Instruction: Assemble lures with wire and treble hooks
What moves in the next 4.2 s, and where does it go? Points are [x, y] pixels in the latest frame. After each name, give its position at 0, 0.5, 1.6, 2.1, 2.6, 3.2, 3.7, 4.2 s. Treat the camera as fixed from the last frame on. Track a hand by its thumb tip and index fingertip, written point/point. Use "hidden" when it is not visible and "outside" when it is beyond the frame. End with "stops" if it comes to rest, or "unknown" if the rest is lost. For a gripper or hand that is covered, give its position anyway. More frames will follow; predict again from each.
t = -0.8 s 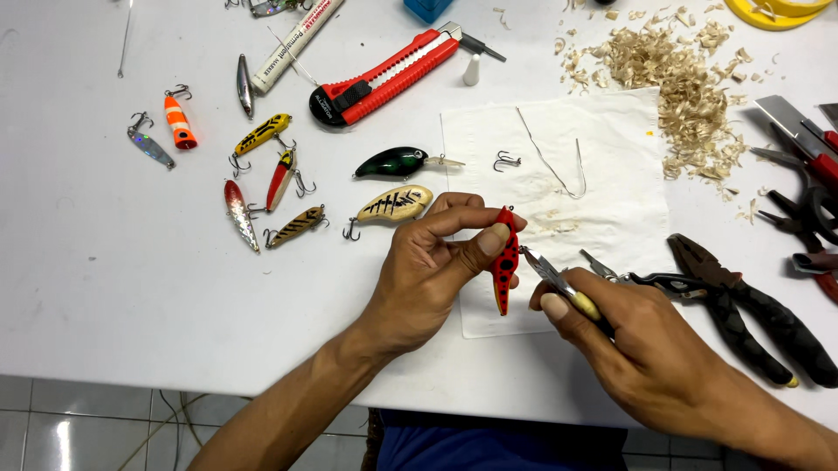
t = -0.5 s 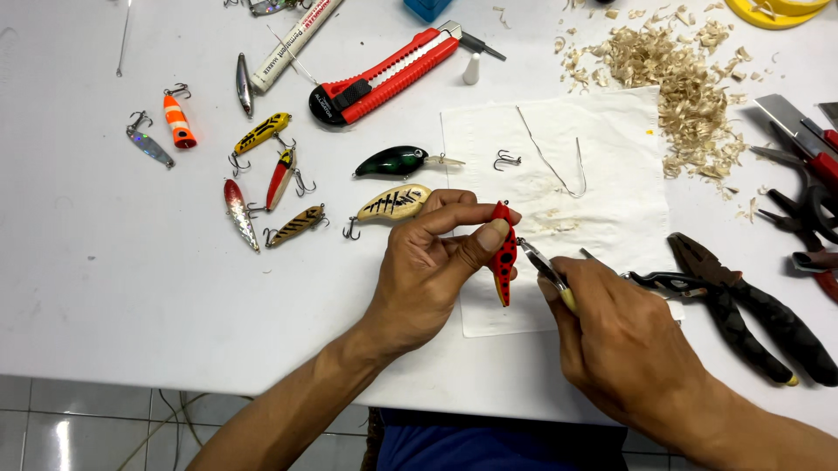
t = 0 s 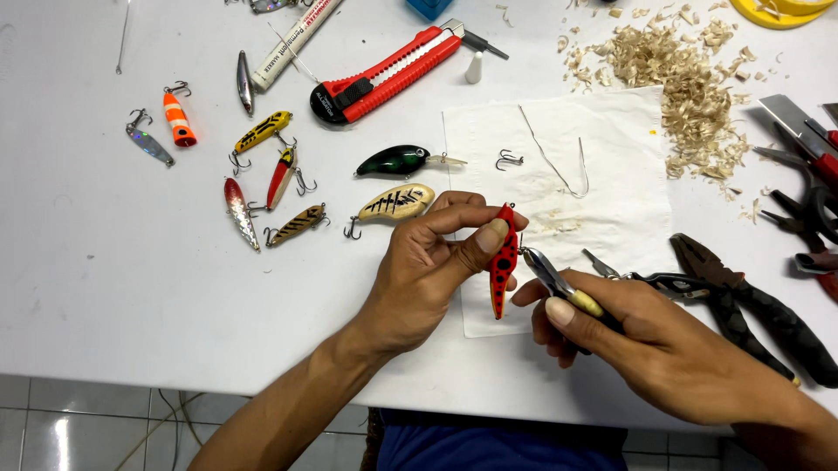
red lure with black spots: [503, 260] [503, 257] [497, 255] [497, 253] [493, 250] [494, 255] [492, 253] [474, 266]
pliers with yellow and black handles: [576, 297] [569, 292] [558, 289] [560, 286] [549, 281] [567, 290] [554, 281] [603, 257]
left hand: [498, 231]/[520, 217] [499, 235]/[509, 215] [496, 234]/[503, 212] [502, 237]/[500, 211] [493, 231]/[495, 206] [494, 237]/[503, 211] [493, 230]/[500, 205] [495, 235]/[501, 227]
right hand: [548, 308]/[545, 344] [546, 299]/[551, 294] [547, 293]/[548, 283] [535, 292]/[552, 305] [546, 292]/[544, 283] [538, 295]/[541, 324] [555, 284]/[546, 257] [575, 260]/[565, 266]

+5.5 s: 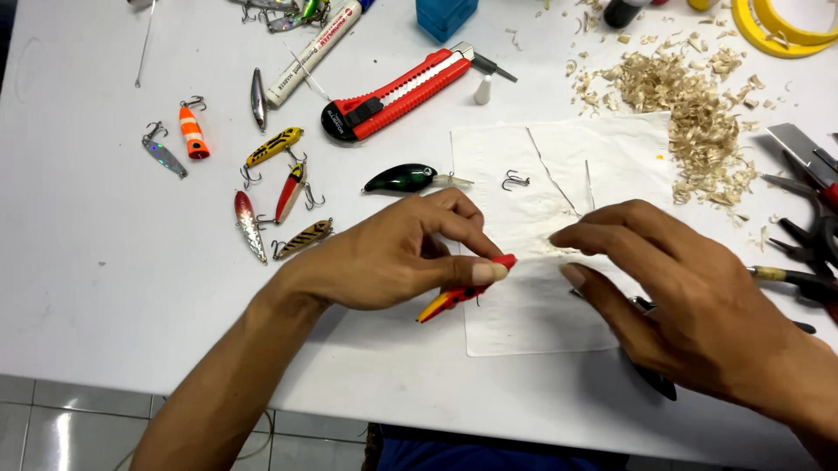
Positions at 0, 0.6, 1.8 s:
red lure with black spots: [467, 289] [468, 313] [564, 258]
left hand: [498, 270]/[504, 278] [503, 300]/[514, 305] [495, 197]/[445, 239]
right hand: [575, 276]/[558, 240] [531, 303]/[515, 284] [616, 263]/[621, 243]

